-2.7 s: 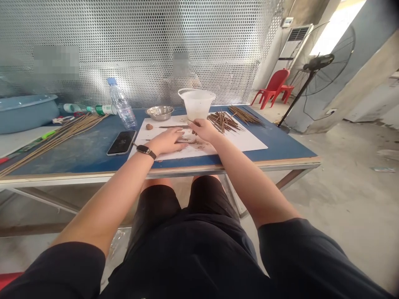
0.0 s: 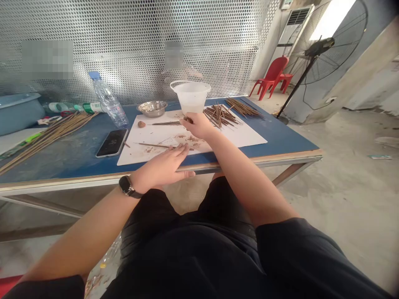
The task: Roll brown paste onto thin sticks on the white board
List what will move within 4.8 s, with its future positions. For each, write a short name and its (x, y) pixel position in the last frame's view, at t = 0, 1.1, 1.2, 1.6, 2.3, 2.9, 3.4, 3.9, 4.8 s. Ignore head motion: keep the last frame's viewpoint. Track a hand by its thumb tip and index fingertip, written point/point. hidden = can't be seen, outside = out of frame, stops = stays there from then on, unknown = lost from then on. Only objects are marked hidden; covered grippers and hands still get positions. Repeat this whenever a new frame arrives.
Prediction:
thin stick coated in brown paste: (166, 147) (171, 142) (170, 144) (171, 144) (168, 141) (177, 141) stops
small piece of brown paste: (188, 120) (188, 120) (188, 119) (189, 119) (210, 132) stops
left hand: (197, 173)/(191, 146) (213, 158)/(201, 137) (215, 167)/(200, 142) (216, 169)/(201, 143) (162, 142)/(163, 141) (181, 161)/(181, 142) (181, 159)/(175, 136) (182, 171)/(180, 147) (178, 170)/(173, 146)
right hand: (181, 120)/(190, 124) (180, 120)/(189, 124) (180, 120)/(189, 124) (181, 120)/(188, 124) (175, 143)/(177, 143) (175, 149)/(172, 144) (169, 154)/(173, 139) (173, 170)/(172, 149) (181, 160)/(188, 142)

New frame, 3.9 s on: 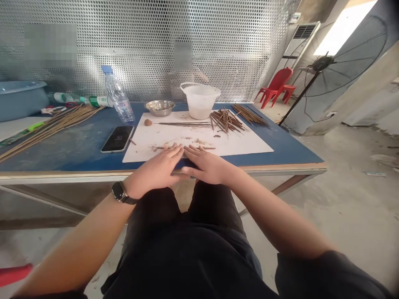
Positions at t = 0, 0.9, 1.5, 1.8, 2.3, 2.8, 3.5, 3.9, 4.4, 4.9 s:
left hand: (188, 173)/(186, 149) (185, 171)/(180, 147) (164, 148)/(163, 148) (169, 151)/(170, 147) (185, 163)/(186, 145) (190, 164)/(191, 142) (189, 167)/(190, 150) (188, 178)/(195, 155) (189, 174)/(190, 154) (191, 171)/(186, 148)
right hand: (181, 172)/(179, 150) (188, 162)/(195, 144) (195, 152)/(198, 140) (191, 156)/(196, 140) (176, 162)/(184, 142) (170, 151)/(182, 143) (172, 156)/(185, 142) (180, 174)/(184, 149) (181, 172)/(186, 148) (181, 165)/(187, 144)

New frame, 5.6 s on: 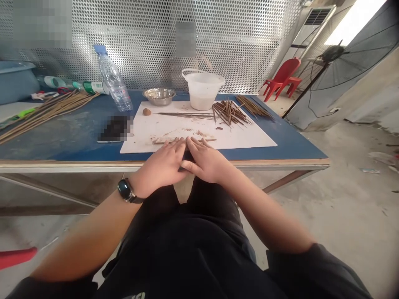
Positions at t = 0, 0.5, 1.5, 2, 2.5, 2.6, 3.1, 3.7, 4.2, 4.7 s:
left hand: (188, 167)/(189, 142) (190, 160)/(185, 133) (195, 173)/(192, 143) (195, 171)/(188, 144) (192, 162)/(186, 142) (191, 168)/(187, 144) (193, 160)/(193, 132) (193, 163)/(189, 133) (192, 162)/(187, 134) (186, 163)/(181, 134)
right hand: (179, 163)/(185, 140) (175, 147)/(184, 133) (177, 155)/(184, 139) (178, 159)/(184, 139) (177, 148)/(185, 138) (180, 156)/(185, 140) (176, 143)/(179, 128) (175, 147)/(182, 132) (174, 150)/(183, 134) (174, 160)/(181, 137)

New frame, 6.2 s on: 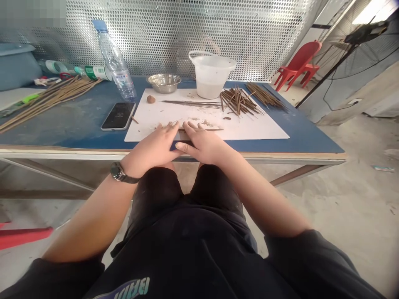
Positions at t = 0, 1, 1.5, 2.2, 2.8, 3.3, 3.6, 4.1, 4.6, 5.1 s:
left hand: (181, 148)/(183, 123) (187, 152)/(184, 128) (186, 157)/(184, 135) (193, 161)/(190, 132) (191, 160)/(190, 133) (192, 160)/(190, 133) (191, 150)/(188, 124) (195, 162)/(189, 133) (196, 166)/(188, 135) (195, 156)/(187, 128)
right hand: (173, 146)/(181, 124) (178, 145)/(190, 126) (178, 150)/(188, 131) (186, 151)/(194, 130) (189, 156)/(193, 134) (186, 155)/(191, 132) (176, 145)/(185, 127) (189, 148)/(196, 128) (193, 154)/(196, 132) (186, 143)/(197, 126)

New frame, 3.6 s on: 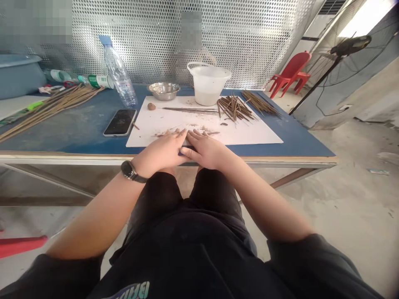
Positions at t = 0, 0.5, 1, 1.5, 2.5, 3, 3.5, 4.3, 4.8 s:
left hand: (190, 155)/(187, 131) (194, 167)/(189, 138) (195, 170)/(187, 140) (194, 160)/(186, 134) (197, 168)/(190, 139) (196, 167)/(191, 138) (197, 159)/(188, 130) (194, 169)/(189, 140) (196, 162)/(189, 134)
right hand: (176, 150)/(184, 133) (189, 153)/(195, 134) (192, 159)/(195, 137) (186, 149)/(196, 132) (185, 152)/(196, 137) (187, 157)/(197, 136) (181, 145)/(191, 130) (189, 163)/(196, 139) (186, 150)/(196, 134)

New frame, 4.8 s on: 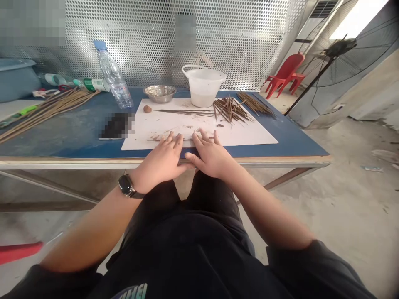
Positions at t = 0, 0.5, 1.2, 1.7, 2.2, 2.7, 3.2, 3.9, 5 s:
right hand: (181, 152)/(192, 135) (180, 146)/(193, 131) (182, 153)/(194, 136) (181, 148)/(195, 132) (181, 152)/(192, 133) (184, 161)/(194, 140) (186, 158)/(195, 138) (189, 158)/(196, 139) (187, 155)/(196, 137)

